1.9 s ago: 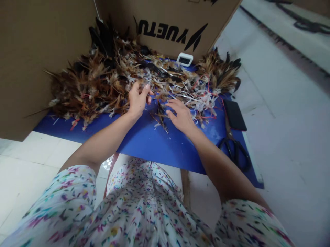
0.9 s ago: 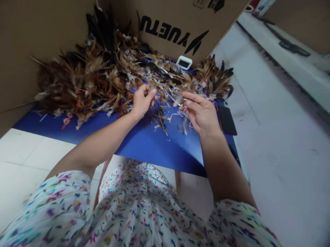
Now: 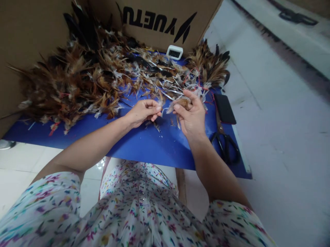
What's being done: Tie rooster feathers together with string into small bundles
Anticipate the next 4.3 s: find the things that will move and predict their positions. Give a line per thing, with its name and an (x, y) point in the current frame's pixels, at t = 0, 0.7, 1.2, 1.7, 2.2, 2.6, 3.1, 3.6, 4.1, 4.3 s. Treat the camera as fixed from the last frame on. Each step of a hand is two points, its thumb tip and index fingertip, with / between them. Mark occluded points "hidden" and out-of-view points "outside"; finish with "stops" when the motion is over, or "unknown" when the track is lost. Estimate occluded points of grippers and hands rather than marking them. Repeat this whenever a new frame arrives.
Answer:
small bundle of brown feathers: (161, 100) (166, 106) (166, 106) (167, 106) (156, 87) (149, 82) (152, 82) (159, 92) (170, 107) (171, 110)
long black feather: (149, 116) (149, 116) (149, 116) (149, 116) (149, 116) (145, 119) (157, 108) (171, 95) (186, 89) (183, 90)
fluffy brown feather: (178, 104) (179, 104) (176, 105) (171, 107) hidden hidden hidden hidden hidden hidden
left hand: (166, 108)/(158, 110) (170, 113)/(162, 114) (170, 116)/(164, 118) (168, 111)/(160, 115) (159, 95)/(152, 102) (151, 88)/(147, 95) (151, 88)/(147, 95) (161, 98)/(155, 104) (168, 114)/(161, 117) (169, 117)/(161, 120)
right hand: (174, 104)/(181, 90) (170, 106)/(179, 89) (170, 107)/(176, 94) (161, 111)/(166, 112) (160, 117)/(162, 119) (157, 127)/(158, 130) (167, 115)/(169, 116) (167, 111)/(172, 112) (168, 106)/(174, 109) (167, 107)/(173, 111)

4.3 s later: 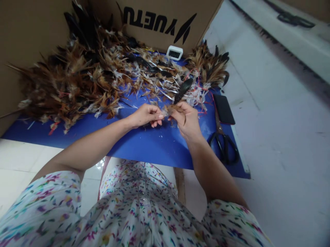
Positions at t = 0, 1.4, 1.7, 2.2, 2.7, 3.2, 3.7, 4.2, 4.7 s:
small bundle of brown feathers: (171, 110) (169, 120) (169, 122) (169, 112) (172, 111) (172, 110) (171, 110) (163, 96) (149, 84)
long black feather: (184, 90) (175, 99) (173, 101) (177, 91) (177, 92) (175, 91) (175, 91) (170, 77) (149, 61)
left hand: (169, 117)/(161, 120) (167, 122)/(158, 124) (167, 123)/(159, 126) (167, 113)/(159, 117) (169, 115)/(160, 119) (167, 115)/(161, 120) (167, 116)/(160, 120) (163, 105)/(158, 108) (152, 90)/(148, 95)
right hand: (167, 107)/(173, 111) (162, 117)/(168, 120) (162, 119)/(168, 122) (160, 117)/(165, 116) (163, 110)/(168, 117) (164, 110)/(165, 117) (164, 111)/(166, 117) (163, 111)/(164, 110) (157, 115)/(158, 117)

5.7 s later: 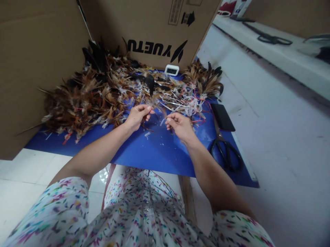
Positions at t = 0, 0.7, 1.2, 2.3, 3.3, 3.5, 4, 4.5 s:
small bundle of brown feathers: (152, 101) (169, 116) (168, 118) stops
long black feather: (151, 84) (172, 102) (176, 105) (176, 104) (176, 109) (177, 109) (177, 105) (177, 104)
thin brown feather: (164, 116) (172, 118) hidden hidden hidden hidden hidden hidden
left hand: (154, 106)/(151, 110) (164, 120)/(159, 123) (165, 120)/(160, 124) (165, 120)/(160, 125) (166, 121)/(159, 126) stops

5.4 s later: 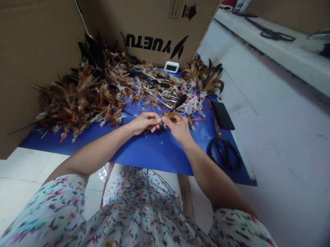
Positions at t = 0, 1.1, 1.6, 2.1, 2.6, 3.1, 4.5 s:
small bundle of brown feathers: (169, 116) (148, 91) (152, 94) (157, 99) (157, 103) (161, 108) (163, 109)
long black feather: (180, 102) (150, 70) (156, 75) (164, 84) (164, 88) (170, 93) (174, 95)
thin brown feather: hidden hidden (149, 122) (155, 116) (155, 116) (158, 119) (167, 115)
left hand: (165, 120)/(159, 123) (147, 98)/(144, 103) (151, 101)/(147, 106) (156, 106)/(151, 111) (159, 108)/(153, 113) (161, 113)/(155, 118) (163, 113)/(156, 118)
right hand: (160, 116)/(165, 122) (150, 130)/(150, 132) (156, 125)/(157, 127) (159, 119)/(161, 122) (159, 119)/(159, 120) (156, 122)/(154, 123) (162, 117)/(163, 118)

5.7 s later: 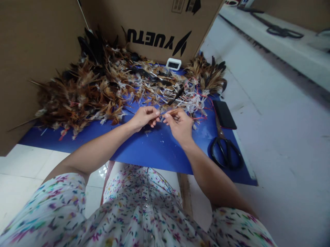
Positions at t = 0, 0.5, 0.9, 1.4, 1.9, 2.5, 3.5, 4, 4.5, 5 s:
small bundle of brown feathers: (164, 108) (165, 109) (166, 109) (166, 111) (167, 111) (156, 97) (143, 87) (145, 89) (150, 93) (152, 98)
long black feather: (178, 94) (179, 96) (179, 97) (179, 100) (178, 104) (163, 81) (142, 65) (144, 70) (152, 75) (160, 89)
left hand: (165, 112)/(158, 117) (165, 112)/(158, 118) (166, 113)/(158, 118) (165, 114)/(159, 119) (166, 117)/(159, 121) (159, 101)/(153, 109) (147, 90)/(144, 100) (148, 93)/(145, 102) (152, 97)/(148, 105) (153, 100)/(150, 108)
right hand: (165, 114)/(166, 115) (162, 116)/(163, 115) (164, 115)/(164, 115) (164, 115)/(165, 116) (163, 115)/(165, 116) (175, 106)/(177, 107) (158, 116)/(159, 116) (158, 108)/(162, 111) (160, 110)/(162, 109) (161, 113)/(159, 112)

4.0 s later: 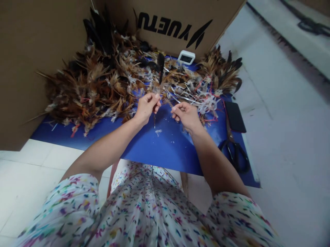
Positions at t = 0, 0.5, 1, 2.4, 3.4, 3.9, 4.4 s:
small bundle of brown feathers: (159, 87) (164, 91) (166, 97) (170, 101) (172, 105) (172, 105) (164, 94)
long black feather: (161, 66) (168, 72) (175, 88) (177, 86) (182, 91) (183, 92) (168, 76)
thin brown feather: (169, 104) (170, 104) (169, 109) (177, 107) (176, 107) (176, 107) hidden
left hand: (162, 92)/(158, 101) (167, 96)/(161, 104) (168, 100)/(162, 107) (173, 105)/(166, 113) (174, 107)/(167, 116) (174, 108)/(166, 118) (168, 98)/(162, 106)
right hand: (170, 108)/(173, 110) (173, 110)/(174, 109) (173, 112)/(171, 111) (173, 108)/(172, 110) (172, 110)/(170, 112) (171, 111)/(170, 113) (155, 129)/(158, 128)

